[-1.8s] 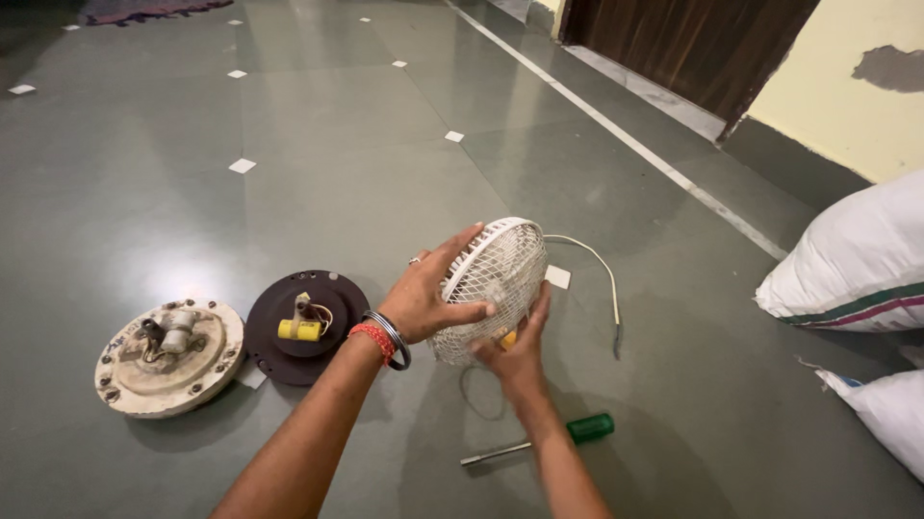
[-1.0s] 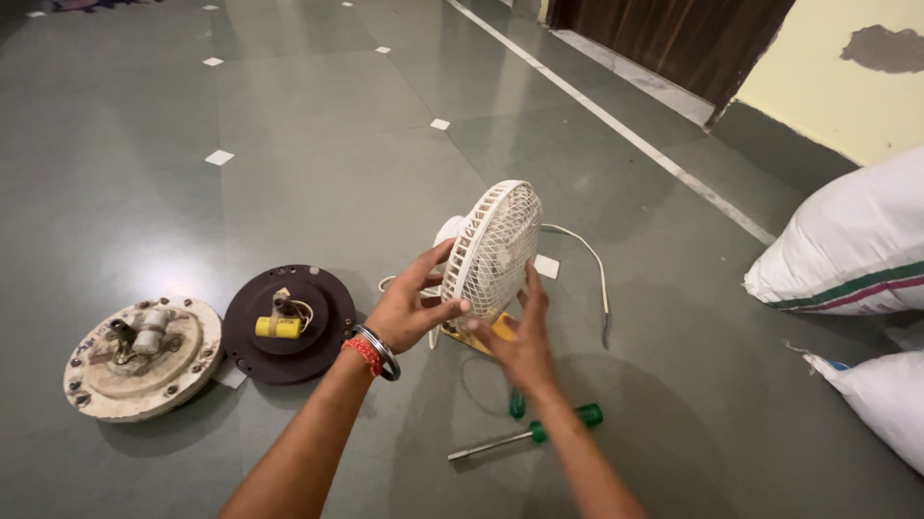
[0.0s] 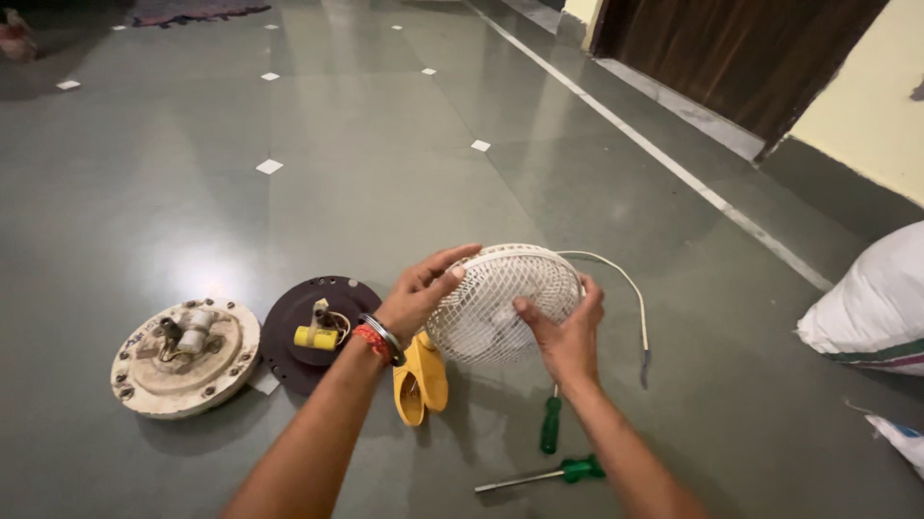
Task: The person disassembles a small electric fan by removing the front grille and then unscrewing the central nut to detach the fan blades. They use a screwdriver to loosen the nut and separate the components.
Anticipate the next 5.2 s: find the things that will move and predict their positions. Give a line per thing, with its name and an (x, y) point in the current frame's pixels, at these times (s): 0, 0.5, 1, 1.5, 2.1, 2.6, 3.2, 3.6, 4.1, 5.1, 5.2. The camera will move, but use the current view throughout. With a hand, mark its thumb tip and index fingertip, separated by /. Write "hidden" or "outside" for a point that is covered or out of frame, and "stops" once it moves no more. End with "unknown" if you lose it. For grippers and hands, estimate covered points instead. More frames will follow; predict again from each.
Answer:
small white fan with yellow clip: (498, 306) (492, 314) (488, 330) (489, 340) (509, 363) (511, 371) stops
left hand: (465, 271)/(479, 247) (443, 278)/(455, 261) (457, 291)/(462, 265) (468, 301)/(464, 274) (475, 382)/(456, 318) (496, 382)/(463, 323) (500, 387)/(469, 326) (498, 388)/(467, 322) (474, 352)/(470, 319) (488, 371)/(465, 324) (490, 371)/(468, 322)
right hand: (515, 302)/(584, 272) (528, 309)/(570, 276) (523, 297)/(520, 277) (521, 307)/(526, 285) (542, 373)/(566, 313) (542, 343)/(563, 309) (488, 334)/(529, 302) (487, 332)/(508, 304) (487, 328)/(512, 302) (514, 321)/(525, 298) (520, 322)/(525, 304)

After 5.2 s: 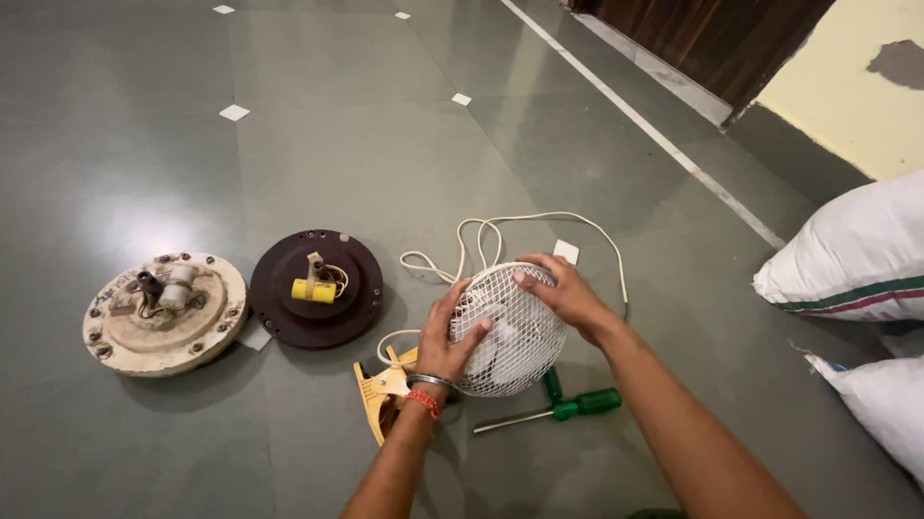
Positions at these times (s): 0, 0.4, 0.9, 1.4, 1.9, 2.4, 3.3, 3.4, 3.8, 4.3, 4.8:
small white fan with yellow clip: (505, 330) (505, 342) (502, 325) (477, 260) (406, 301) (410, 351) (421, 363) (421, 363) (413, 360) (414, 358) (429, 367)
left hand: (490, 324)/(466, 278) (514, 309)/(483, 264) (502, 302)/(476, 262) (444, 260)/(394, 222) (408, 257)/(384, 218) (372, 327)/(347, 315) (433, 312)/(406, 284) (431, 314)/(404, 284) (417, 306)/(385, 283) (408, 308)/(380, 287) (446, 308)/(423, 289)
right hand: (517, 278)/(518, 262) (515, 284)/(516, 268) (544, 289)/(554, 269) (531, 238)/(545, 206) (451, 282)/(468, 245) (445, 307)/(457, 285) (441, 318)/(452, 287) (437, 318)/(451, 287) (458, 332)/(475, 307) (461, 339)/(469, 320) (453, 330)/(464, 309)

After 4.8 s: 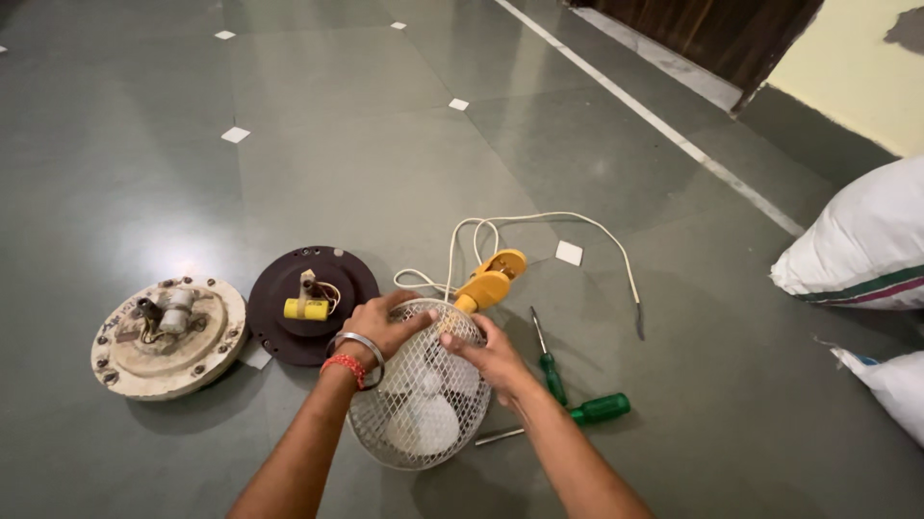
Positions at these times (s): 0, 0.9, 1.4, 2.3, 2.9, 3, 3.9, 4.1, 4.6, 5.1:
small white fan with yellow clip: (423, 379) (419, 377) (442, 300) (442, 276) (459, 264) (462, 261) (458, 255) stops
small green-handled screwdriver: (547, 359) (547, 359) (547, 359) (547, 359) (547, 359) (542, 362) (548, 348) (568, 333) (528, 289) (495, 291)
left hand: (436, 319)/(415, 299) (392, 313)/(379, 306) (372, 266)/(395, 281) (437, 266)/(401, 204) (494, 214)/(466, 173) (496, 211)/(468, 171) (489, 215)/(459, 170) stops
right hand: (445, 340)/(460, 316) (471, 356)/(488, 348) (516, 256)/(500, 254) (461, 253)/(485, 206) (531, 345)/(546, 327) (531, 379)/(551, 364) (522, 361)/(531, 349) (542, 345)/(541, 334) (461, 289)/(471, 293) (475, 306)/(481, 291)

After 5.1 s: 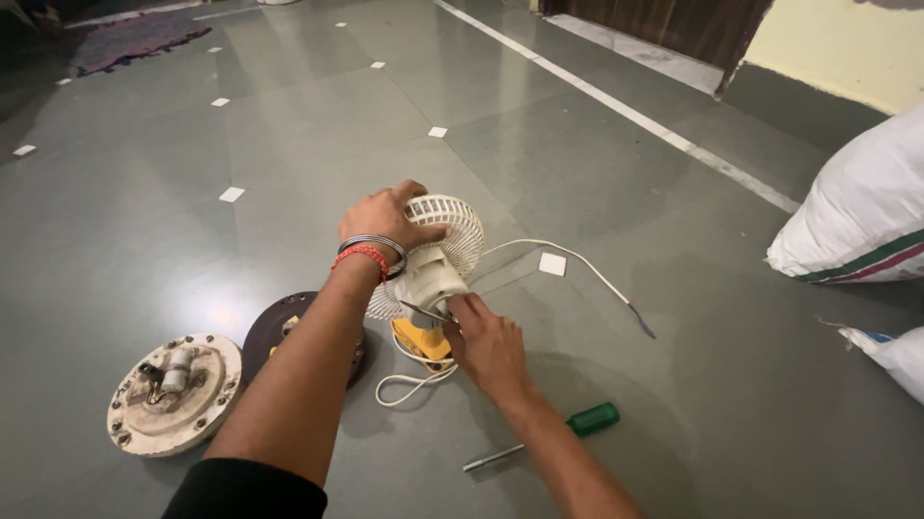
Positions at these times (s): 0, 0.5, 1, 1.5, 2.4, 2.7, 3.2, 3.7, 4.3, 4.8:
small green-handled screwdriver: (430, 316) (467, 338) (471, 326) (459, 319) (473, 311) (470, 309) (430, 320) (504, 342) (480, 329) (481, 325)
right hand: (450, 327)/(454, 311) (454, 300)/(440, 319) (446, 307)/(442, 331) (437, 318)/(453, 308) (435, 313)/(449, 315) (433, 315)/(453, 315) (453, 322)/(450, 311) (471, 327)/(473, 333) (444, 308)/(451, 325) (440, 307)/(446, 318)

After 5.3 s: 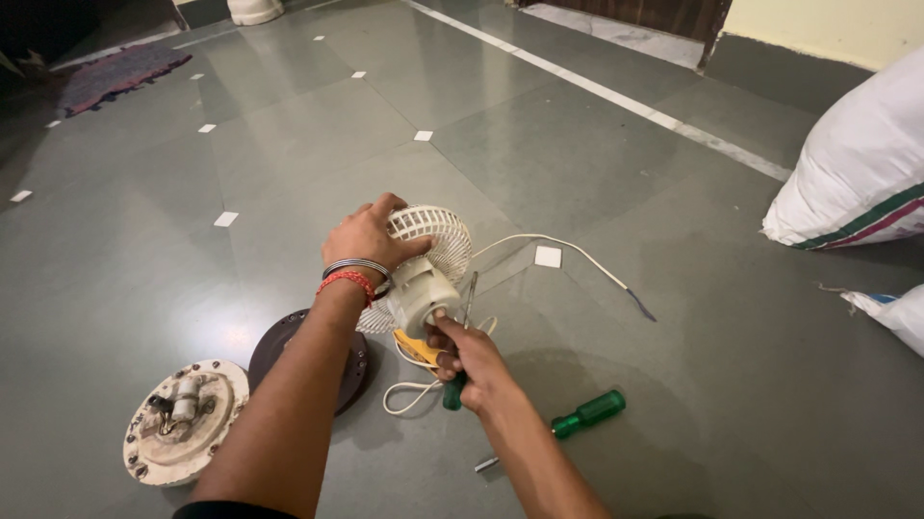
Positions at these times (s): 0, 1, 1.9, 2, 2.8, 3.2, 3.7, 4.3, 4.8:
small white fan with yellow clip: (422, 284) (421, 285) (415, 287) (416, 286) (419, 286) (418, 286) (420, 286) (413, 293) (408, 307)
small green-handled screwdriver: (463, 342) (460, 345) (451, 322) (455, 322) (484, 342) (446, 328) (488, 341) (499, 346) (475, 348)
left hand: (432, 246)/(400, 210) (434, 246)/(403, 212) (431, 246)/(400, 214) (432, 247)/(402, 214) (434, 246)/(402, 213) (434, 246)/(403, 212) (433, 245)/(403, 211) (430, 253)/(400, 214) (404, 280)/(411, 229)
right hand: (440, 315)/(434, 330) (450, 318)/(444, 326) (433, 314)/(432, 337) (436, 311)/(427, 336) (456, 328)/(458, 339) (432, 327)/(446, 316) (473, 357)/(483, 339) (475, 335)/(477, 343) (458, 362)/(466, 348)

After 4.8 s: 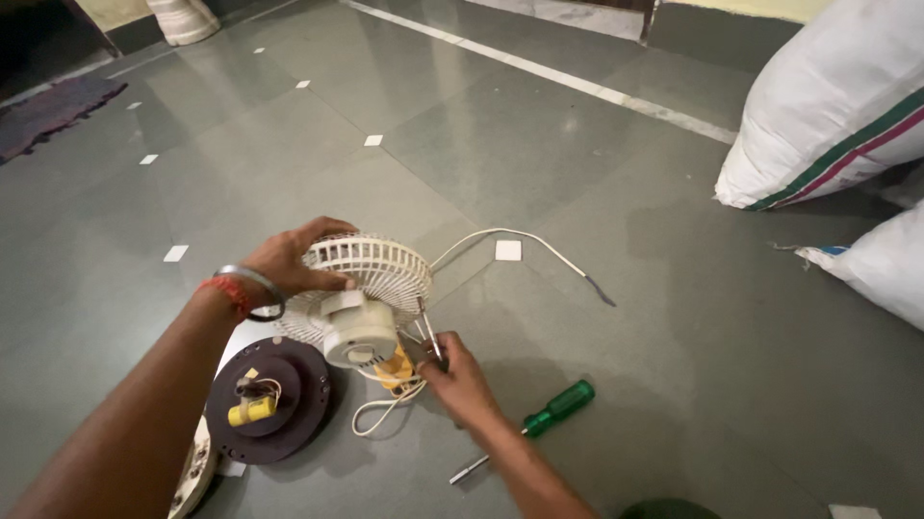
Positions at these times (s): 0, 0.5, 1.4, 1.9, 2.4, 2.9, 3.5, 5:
small white fan with yellow clip: (358, 314) (391, 302) (363, 307) (353, 312) stops
small green-handled screwdriver: (435, 346) (462, 355) (417, 371) (411, 376) (406, 377) (408, 374) (453, 382) (413, 405)
left hand: (350, 288)/(352, 236) (397, 281)/(429, 230) (371, 278)/(358, 225) (359, 281)/(344, 229) (360, 280)/(341, 226) (364, 278)/(346, 224) (351, 287)/(344, 228) (349, 290)/(338, 230)
right hand: (418, 362)/(426, 347) (466, 369)/(454, 362) (397, 324)/(401, 346) (382, 332)/(388, 350) (379, 332)/(383, 347) (390, 332)/(391, 347) (448, 392)/(445, 374) (427, 408)/(415, 399)

